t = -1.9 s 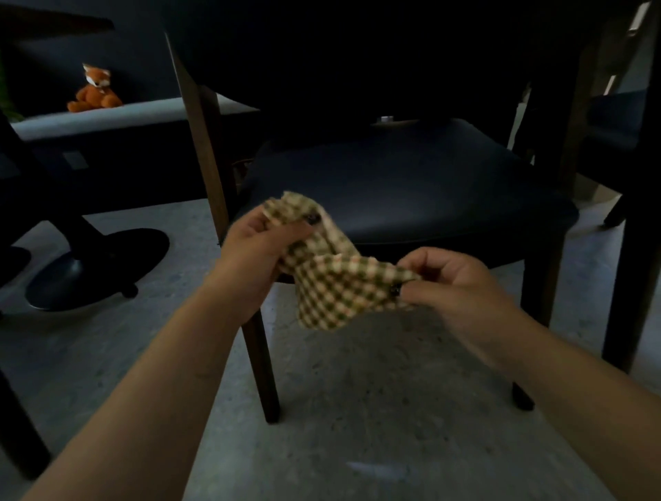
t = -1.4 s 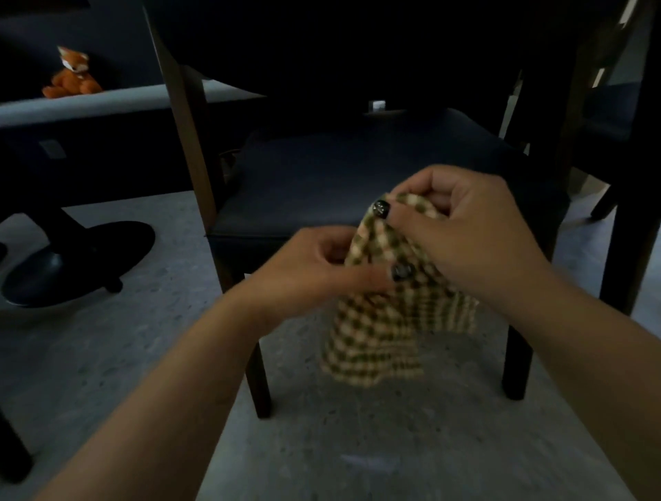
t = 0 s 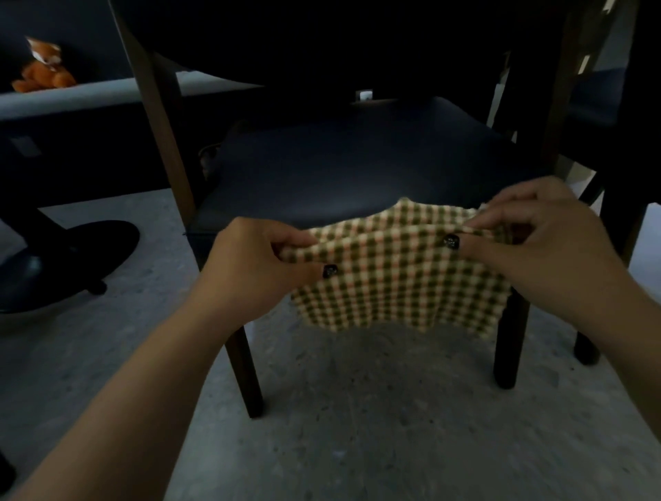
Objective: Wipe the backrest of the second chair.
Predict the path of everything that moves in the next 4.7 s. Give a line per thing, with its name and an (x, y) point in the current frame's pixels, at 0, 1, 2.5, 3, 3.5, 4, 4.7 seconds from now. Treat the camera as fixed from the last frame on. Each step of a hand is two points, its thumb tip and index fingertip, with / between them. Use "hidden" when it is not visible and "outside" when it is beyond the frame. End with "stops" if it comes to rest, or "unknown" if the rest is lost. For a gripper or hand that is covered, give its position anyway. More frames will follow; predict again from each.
green and beige checkered cloth: (398, 271) (499, 258) (240, 232) (377, 228) (583, 198) (372, 192) (284, 208)
left hand: (335, 273)/(323, 241) (359, 226)/(429, 264) (181, 267)/(240, 270) (270, 235)/(301, 248) (277, 233)/(308, 253) (233, 242)/(285, 264) (250, 252)/(264, 249)
right hand: (449, 240)/(459, 227) (518, 250)/(505, 227) (251, 286)/(236, 270) (387, 264)/(361, 255) (600, 204)/(600, 173) (362, 230)/(361, 164) (277, 225)/(251, 194)

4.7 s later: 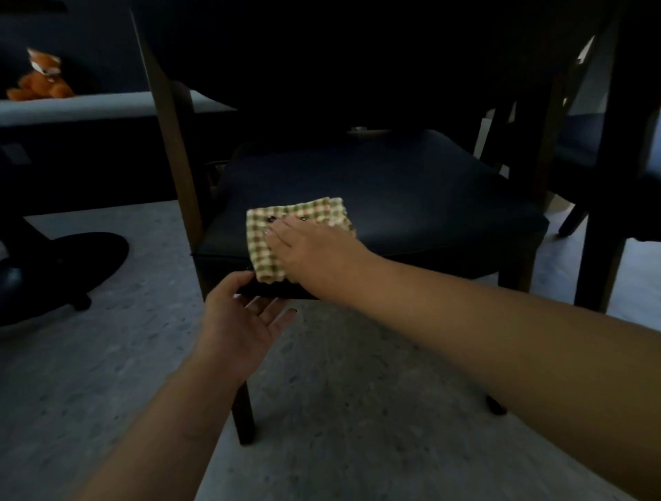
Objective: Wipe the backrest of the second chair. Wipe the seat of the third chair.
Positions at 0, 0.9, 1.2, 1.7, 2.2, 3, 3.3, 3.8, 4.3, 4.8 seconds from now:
green and beige checkered cloth: (294, 232) (490, 206) (334, 218) (215, 211) (117, 230) hidden outside outside (232, 56) (213, 66)
left hand: (257, 274)/(271, 271) (303, 294)/(303, 282) (286, 305)/(294, 292) (120, 226)/(121, 219) (58, 225)/(78, 220) unknown
right hand: (287, 249)/(262, 218) (470, 211)/(464, 208) (308, 235)/(295, 221) (228, 180)/(211, 181) (109, 186)/(102, 197) unknown

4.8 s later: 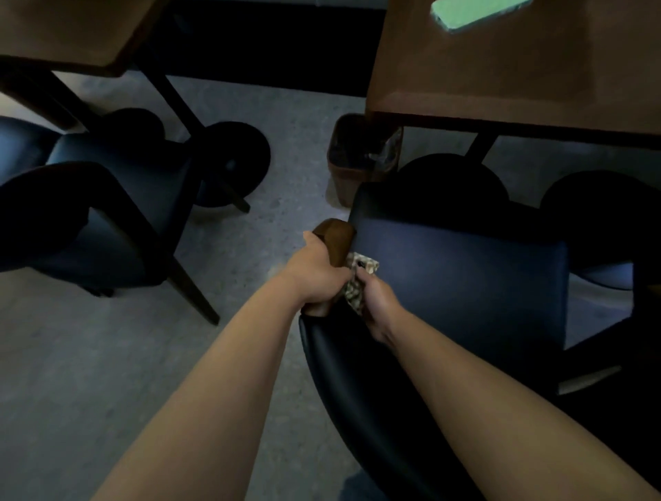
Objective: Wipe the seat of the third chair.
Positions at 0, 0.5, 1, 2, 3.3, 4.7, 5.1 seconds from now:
green and beige checkered cloth: (358, 279) (351, 326) (391, 189) (362, 280) (382, 227) (450, 243) (387, 245)
left hand: (348, 268)/(300, 226) (316, 287)/(297, 285) (355, 224)/(331, 208) (332, 266)/(337, 242) (338, 274)/(338, 224) (368, 265)/(373, 214) (360, 264)/(347, 213)
right hand: (356, 269)/(338, 270) (354, 309)/(338, 312) (389, 202)/(392, 198) (373, 288)/(353, 283) (382, 236)/(371, 234) (435, 251)/(440, 229) (379, 253)/(369, 237)

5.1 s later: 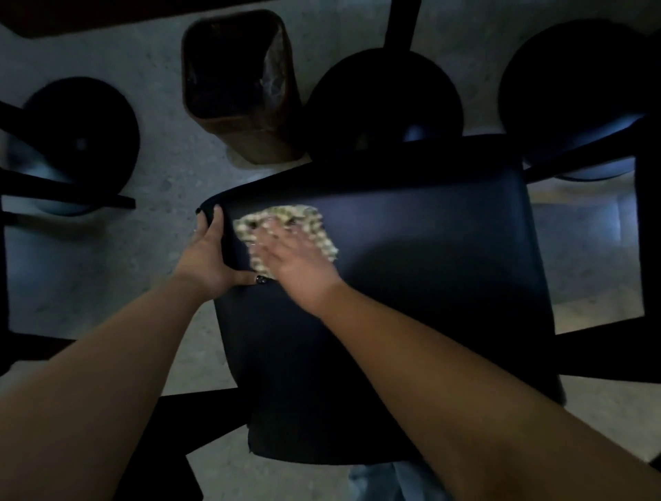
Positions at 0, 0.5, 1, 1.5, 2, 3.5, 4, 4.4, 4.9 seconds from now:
green and beige checkered cloth: (285, 240) (499, 246) (295, 341) (489, 290) (422, 202) (395, 375) (393, 226) (412, 233) (415, 219)
left hand: (257, 278)/(214, 203) (255, 302)/(245, 205) (238, 303)/(263, 228) (238, 291)/(267, 227) (235, 292)/(267, 225) (322, 347)/(291, 250) (321, 345)/(290, 249) (408, 269)/(383, 217) (433, 234)/(420, 194)
right hand: (275, 258)/(254, 235) (460, 260)/(489, 209) (297, 364)/(275, 343) (453, 306)/(483, 259) (409, 228)/(393, 194) (420, 392)/(400, 398) (424, 243)/(365, 238) (459, 197)/(420, 180) (573, 257)/(558, 250)

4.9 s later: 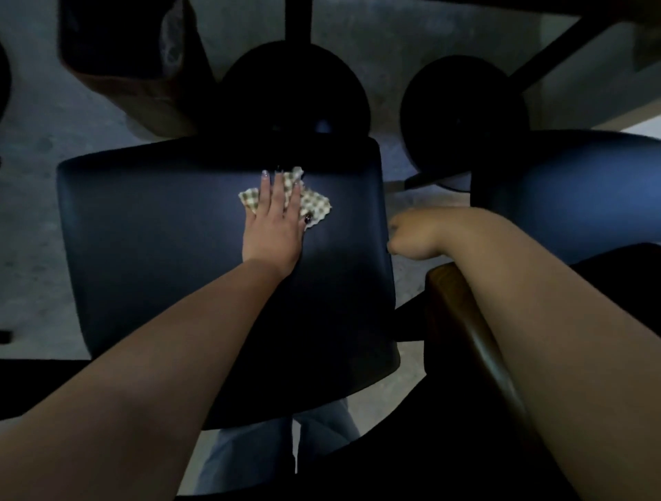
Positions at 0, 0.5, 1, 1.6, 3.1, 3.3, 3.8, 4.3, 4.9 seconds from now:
green and beige checkered cloth: (286, 202) (375, 314) (373, 314) (385, 210) (234, 296) (264, 187) (179, 181) (325, 174) (335, 215)
left hand: (300, 217)/(292, 180) (367, 328)/(389, 297) (360, 320)/(385, 304) (370, 214)/(398, 203) (180, 311)/(151, 199) stops
right hand: (390, 242)/(389, 237) (389, 241)/(390, 238) (390, 241)/(392, 250) (418, 219)/(419, 224) (231, 330)/(226, 326) (269, 191)/(267, 177) (188, 203)/(174, 179) (316, 191)/(337, 175) (311, 236)/(326, 218)

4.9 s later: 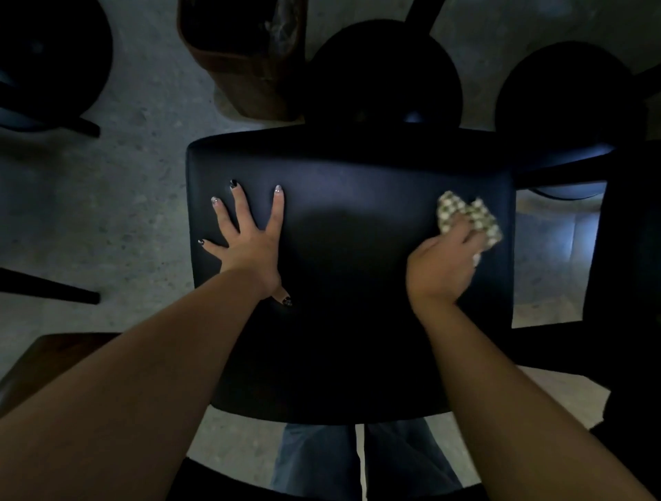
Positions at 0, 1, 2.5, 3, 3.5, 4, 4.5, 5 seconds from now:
green and beige checkered cloth: (467, 221) outside outside outside hidden hidden hidden hidden
black padded chair with wooden arms: (351, 274) (351, 274) (365, 322) (355, 322) (367, 364) stops
left hand: (292, 301)/(278, 187) outside outside/(41, 481) outside unknown
right hand: (435, 241)/(454, 223) outside/(482, 464) outside outside unknown

